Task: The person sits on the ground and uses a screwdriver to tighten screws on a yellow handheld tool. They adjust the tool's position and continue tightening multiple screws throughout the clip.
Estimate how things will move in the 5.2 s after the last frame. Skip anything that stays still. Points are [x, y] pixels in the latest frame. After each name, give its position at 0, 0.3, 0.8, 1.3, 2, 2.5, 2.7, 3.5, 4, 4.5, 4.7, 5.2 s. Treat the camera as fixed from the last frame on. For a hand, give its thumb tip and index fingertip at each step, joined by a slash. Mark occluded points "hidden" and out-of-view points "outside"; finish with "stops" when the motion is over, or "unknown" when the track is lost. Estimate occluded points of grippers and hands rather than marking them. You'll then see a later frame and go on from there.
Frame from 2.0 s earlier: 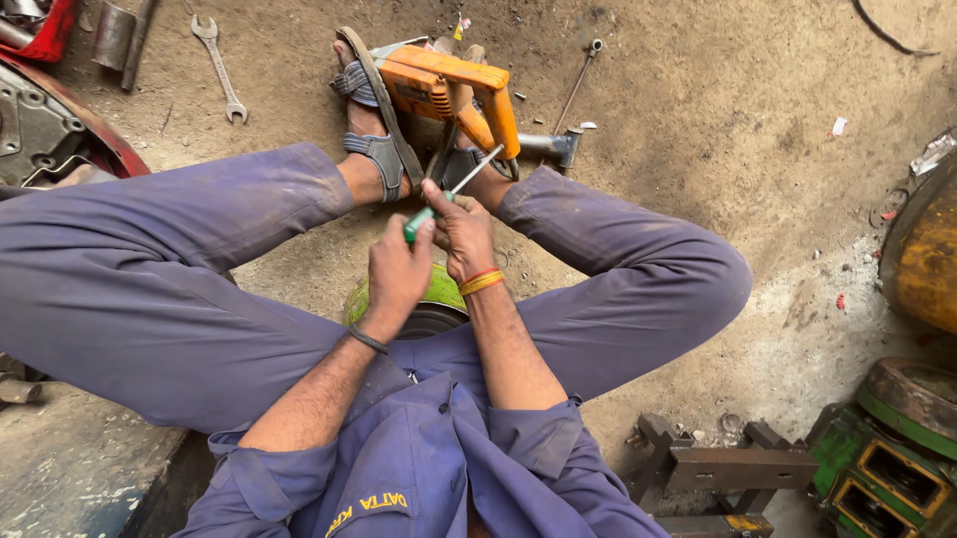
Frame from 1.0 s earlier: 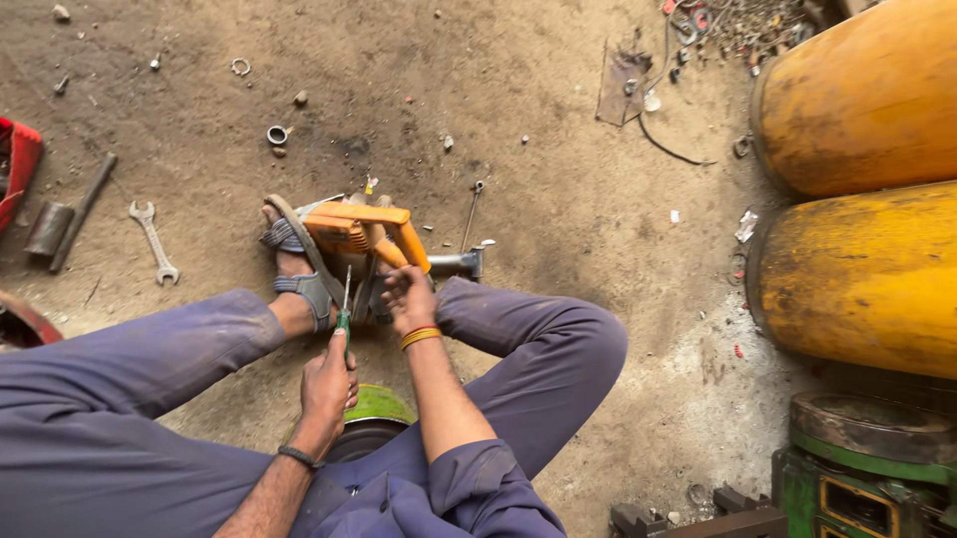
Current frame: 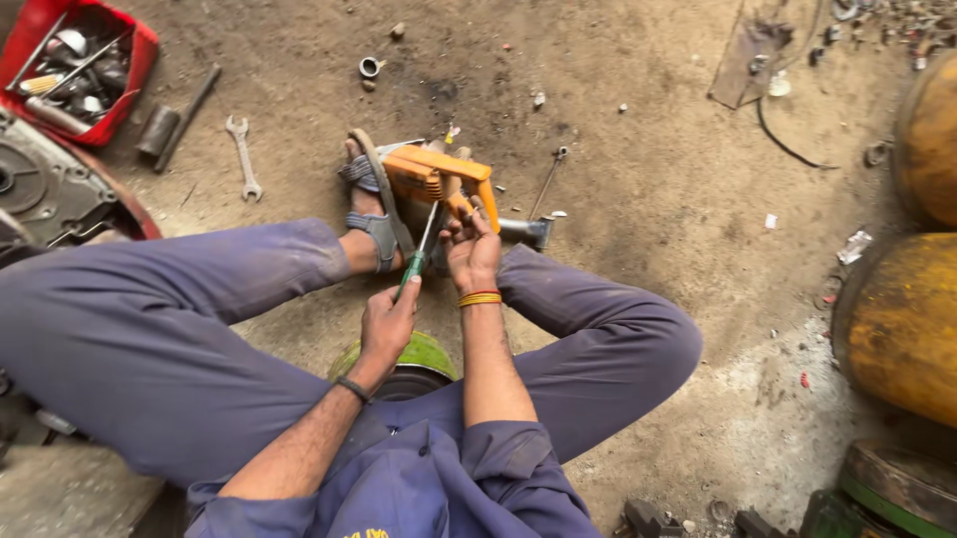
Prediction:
green-handled screwdriver: [419, 254] [420, 250] [420, 251] [428, 260] [424, 271] [430, 267] [432, 267] [442, 260] [431, 258] [435, 260] stops
left hand: [415, 278]/[412, 313] [417, 280]/[415, 313] [417, 281]/[414, 314] [425, 291]/[411, 312] [396, 308]/[383, 304] [411, 290]/[400, 286] [412, 274]/[406, 285] [425, 249]/[421, 276] [405, 252]/[406, 271] [409, 252]/[396, 263] [415, 260]/[405, 268] [427, 268]/[415, 278]
right hand: [477, 203]/[476, 188] [475, 203]/[474, 188] [456, 217]/[473, 190] [441, 211]/[440, 220] [450, 237]/[443, 230] [460, 234]/[450, 226] [460, 236]/[453, 225] [452, 224]/[439, 218] [421, 239]/[413, 240] [426, 242]/[419, 239] [433, 242]/[422, 240] [451, 233]/[434, 227]

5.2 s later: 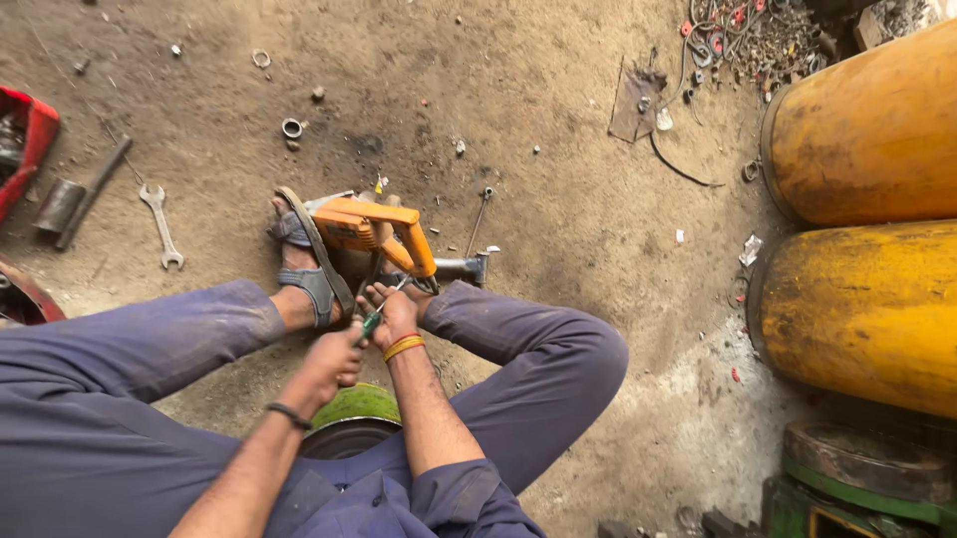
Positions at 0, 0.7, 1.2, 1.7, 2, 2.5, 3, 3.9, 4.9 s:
green-handled screwdriver: [380, 308] [382, 307] [366, 301] [366, 296] [372, 295] [365, 301] [371, 302] [370, 305] [359, 304]
left hand: [366, 316]/[355, 328] [368, 314]/[355, 323] [357, 286]/[361, 307] [341, 285]/[355, 308] [345, 284]/[342, 302] [336, 282]/[351, 305] [348, 284]/[350, 310] [357, 304]/[341, 305] [340, 301]/[328, 302]
right hand: [388, 279]/[370, 275] [394, 267]/[379, 264] [380, 254]/[371, 249] [391, 256]/[378, 249] [396, 261]/[384, 253] [382, 255]/[375, 252] [393, 258]/[382, 252] [396, 258]/[384, 251] [404, 261]/[389, 252]

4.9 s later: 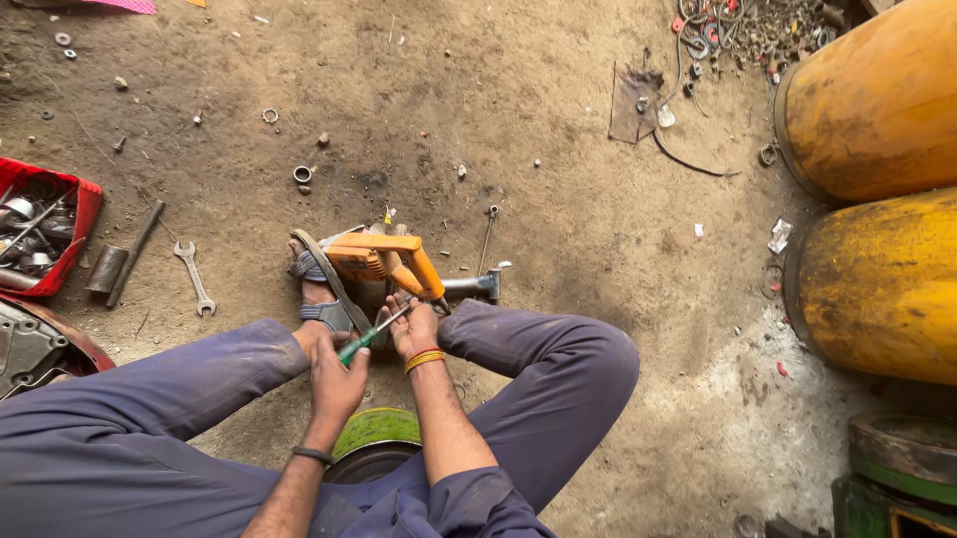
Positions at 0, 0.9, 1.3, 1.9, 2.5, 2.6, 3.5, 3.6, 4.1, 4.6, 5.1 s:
left hand: [354, 330]/[344, 333] [356, 340]/[353, 344] [367, 365]/[362, 348] [366, 369]/[360, 354] [343, 342]/[363, 360] [345, 338]/[362, 359] [370, 336]/[358, 350] [372, 335]/[350, 333] [359, 346]/[367, 369] [365, 344]/[370, 362] [369, 344]/[377, 362]
right hand: [414, 287]/[400, 279] [415, 291]/[409, 277] [415, 297]/[409, 286] [411, 297]/[408, 286] [391, 318]/[373, 312] [388, 327]/[371, 319] [388, 308]/[378, 303] [389, 305]/[383, 302] [408, 299]/[401, 295] [423, 291]/[419, 289] [422, 291]/[417, 294]

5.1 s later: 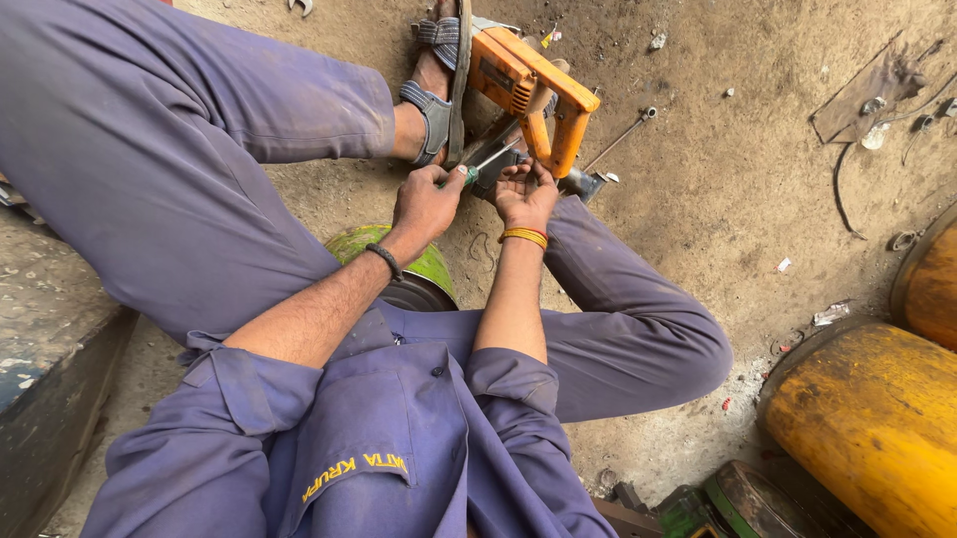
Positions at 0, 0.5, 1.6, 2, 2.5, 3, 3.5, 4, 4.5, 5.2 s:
green-handled screwdriver: [477, 169] [483, 179] [484, 182] [486, 184] [488, 184] [478, 185] [470, 161] [478, 161] [473, 143] [471, 147]
left hand: [462, 170]/[455, 192] [471, 182]/[455, 193] [464, 205]/[454, 181] [470, 198]/[454, 182] [470, 179]/[454, 205] [459, 181]/[449, 212] [464, 167]/[442, 168] [463, 175]/[446, 158] [451, 158]/[442, 143] [463, 124]/[443, 158]
right hand: [540, 151]/[534, 150] [531, 154]/[522, 145] [537, 163]/[532, 146] [539, 162]/[533, 147] [545, 160]/[534, 149] [529, 154]/[518, 149] [511, 125]/[494, 119] [515, 124]/[507, 116] [511, 122]/[508, 105] [498, 121]/[486, 109]

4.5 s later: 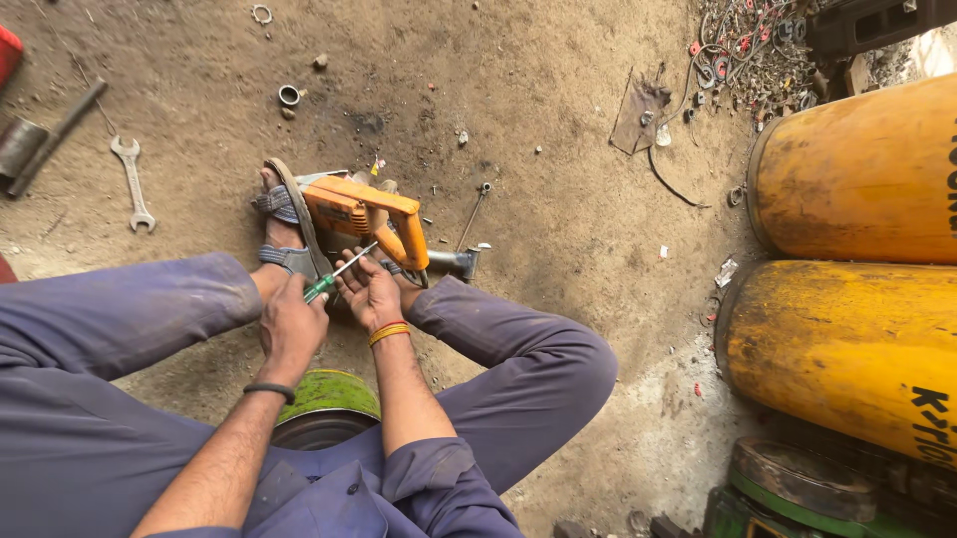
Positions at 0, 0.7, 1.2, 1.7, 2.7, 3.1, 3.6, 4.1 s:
green-handled screwdriver: [335, 273] [337, 277] [329, 268] [330, 269] [373, 282] [329, 268] [332, 257] [332, 256]
left hand: [321, 293]/[308, 285] [322, 262]/[318, 296] [291, 258]/[289, 281] [289, 266]/[281, 274] [311, 310]/[316, 289] [550, 373]/[568, 337] [511, 389]/[518, 370] [317, 282]/[297, 257]
right hand: [359, 245]/[353, 232] [350, 247]/[337, 242] [341, 246]/[330, 242] [313, 251]/[313, 253] [504, 423]/[515, 396] [345, 293]/[345, 292] [314, 239]/[321, 252] [312, 235]/[309, 234]

